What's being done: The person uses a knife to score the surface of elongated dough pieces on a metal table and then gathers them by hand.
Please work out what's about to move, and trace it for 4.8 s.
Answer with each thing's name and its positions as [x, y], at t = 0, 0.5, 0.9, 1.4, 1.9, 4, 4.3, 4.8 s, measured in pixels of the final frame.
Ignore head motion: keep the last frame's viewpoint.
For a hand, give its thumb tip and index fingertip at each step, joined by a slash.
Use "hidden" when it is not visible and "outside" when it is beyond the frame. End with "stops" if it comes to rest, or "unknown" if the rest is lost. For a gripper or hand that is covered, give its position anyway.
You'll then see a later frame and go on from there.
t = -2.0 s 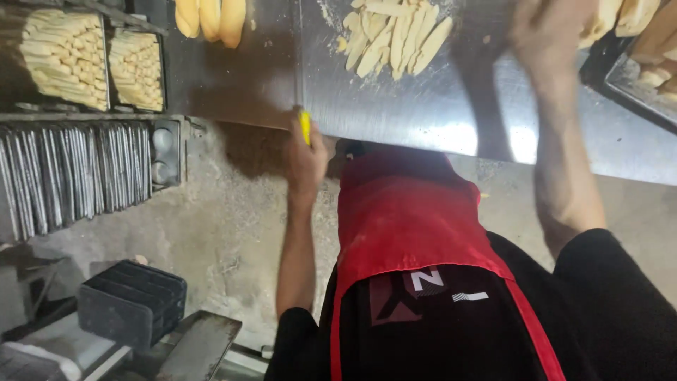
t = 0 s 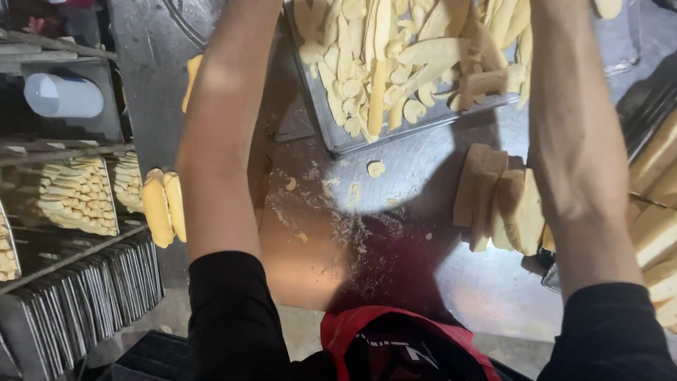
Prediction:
elongated golden bread roll: [158, 208] [158, 208] [158, 208] [158, 208] [158, 208] [160, 224] [288, 247] [371, 240]
elongated golden bread roll: hidden hidden hidden hidden hidden [389, 294] [401, 249] [378, 265]

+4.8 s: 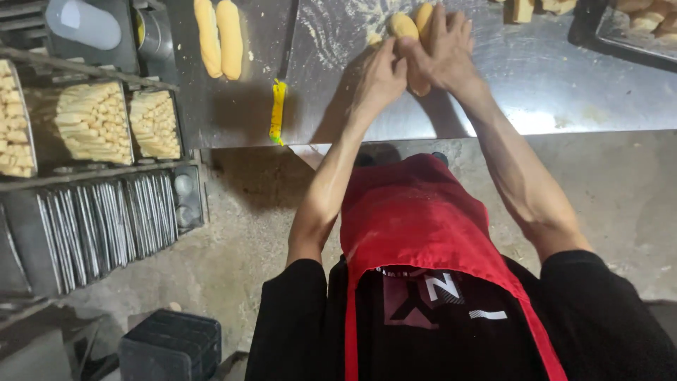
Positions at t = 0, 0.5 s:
yellow-handled knife: [285, 69] [302, 59]
elongated golden bread roll: [425, 21] [415, 34]
left hand: [407, 56]/[394, 33] [297, 116]/[283, 98]
right hand: [408, 47]/[446, 4] [410, 80]/[427, 15]

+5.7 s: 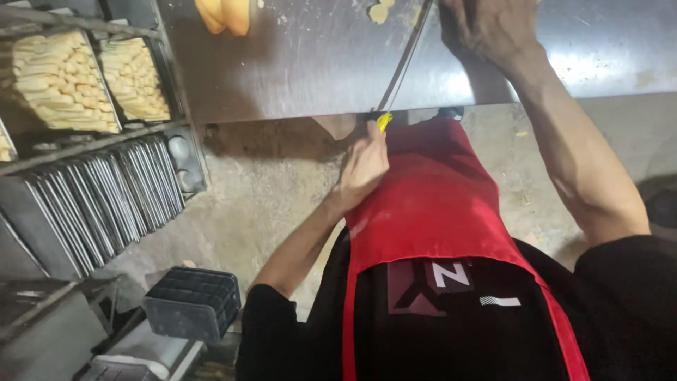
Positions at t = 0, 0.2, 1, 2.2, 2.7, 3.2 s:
yellow-handled knife: [403, 70] [407, 65] [388, 28] [369, 70] [366, 77] [342, 78]
elongated golden bread roll: hidden hidden outside hidden hidden [382, 38]
left hand: [384, 137]/[374, 123] [388, 130]/[381, 120] [392, 99]/[387, 87] [364, 111]/[357, 98] [358, 131]/[350, 109] [343, 137]/[336, 127]
right hand: [462, 4]/outside [463, 0]/outside [474, 17]/outside unknown

